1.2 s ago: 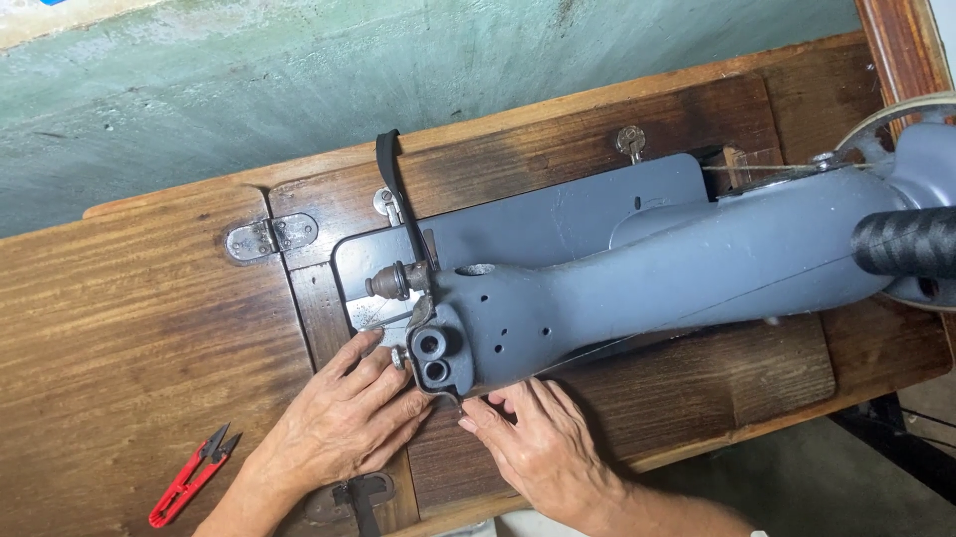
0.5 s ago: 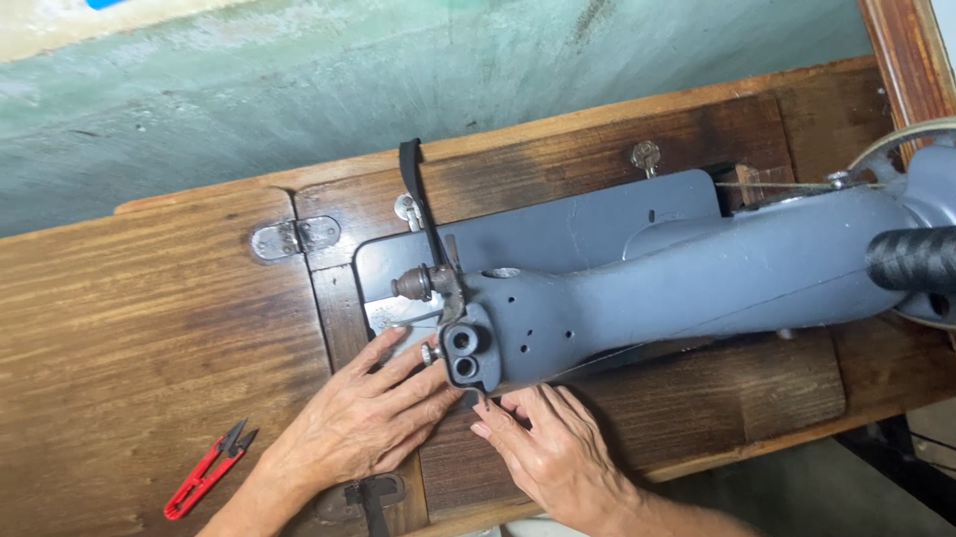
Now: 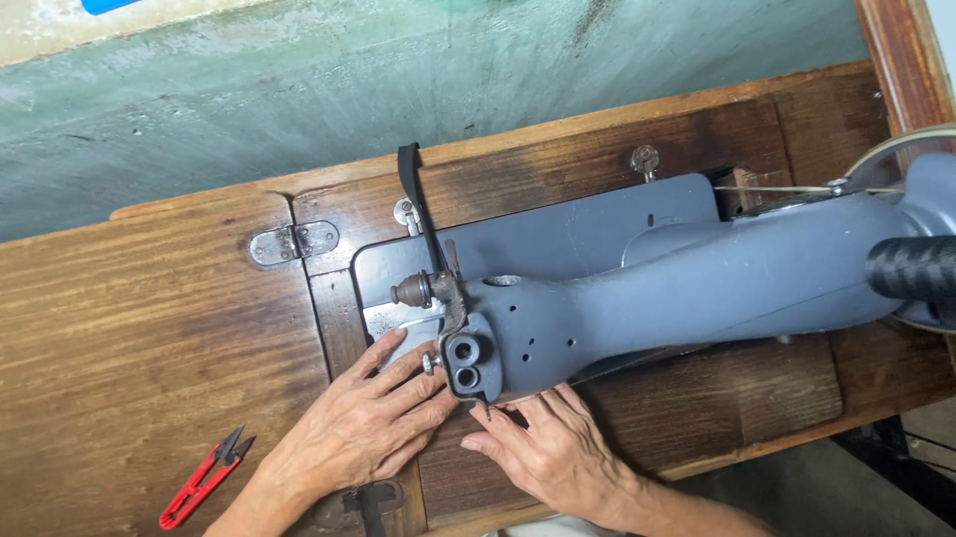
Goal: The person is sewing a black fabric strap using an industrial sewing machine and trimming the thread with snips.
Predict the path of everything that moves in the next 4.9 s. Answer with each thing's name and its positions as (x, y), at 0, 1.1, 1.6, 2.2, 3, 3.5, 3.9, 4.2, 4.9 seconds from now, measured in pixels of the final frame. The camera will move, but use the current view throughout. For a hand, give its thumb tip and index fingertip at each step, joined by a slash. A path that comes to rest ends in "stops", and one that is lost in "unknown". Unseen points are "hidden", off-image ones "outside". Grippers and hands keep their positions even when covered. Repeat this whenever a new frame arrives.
left hand: (435, 420)/(458, 389) (439, 396)/(437, 379) (437, 403)/(444, 377) (434, 405)/(441, 382) (431, 420)/(452, 385) (434, 423)/(457, 389) (438, 422)/(459, 388) (444, 416)/(445, 394) (441, 399)/(438, 372)
right hand: (462, 441)/(478, 407) (468, 404)/(487, 400) (469, 416)/(488, 407) (470, 413)/(494, 414) (469, 414)/(473, 389) (553, 405)/(550, 392) (783, 351)/(722, 321) (731, 331)/(742, 287) (756, 332)/(757, 274)

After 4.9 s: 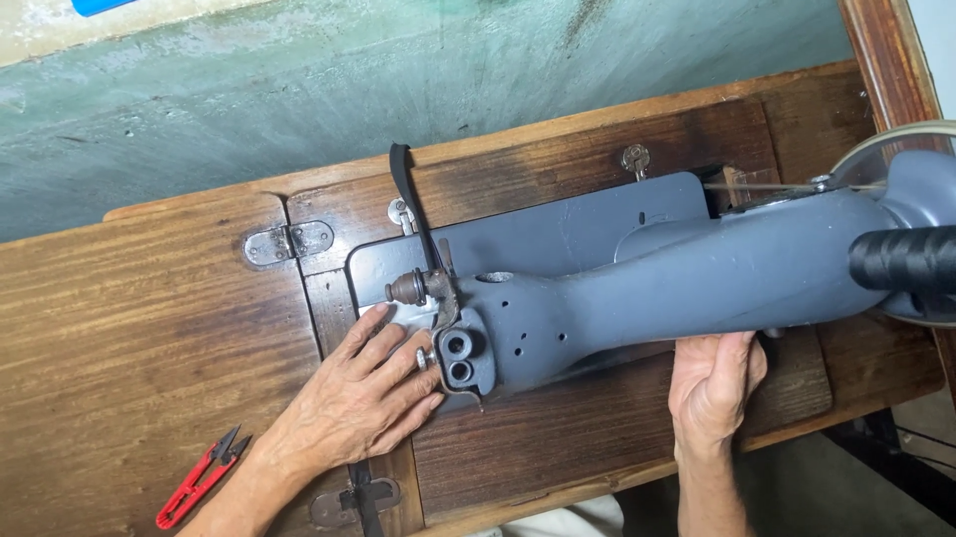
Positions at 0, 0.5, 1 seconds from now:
right hand: (746, 325)/(747, 268) (735, 318)/(738, 267) (724, 320)/(734, 278)

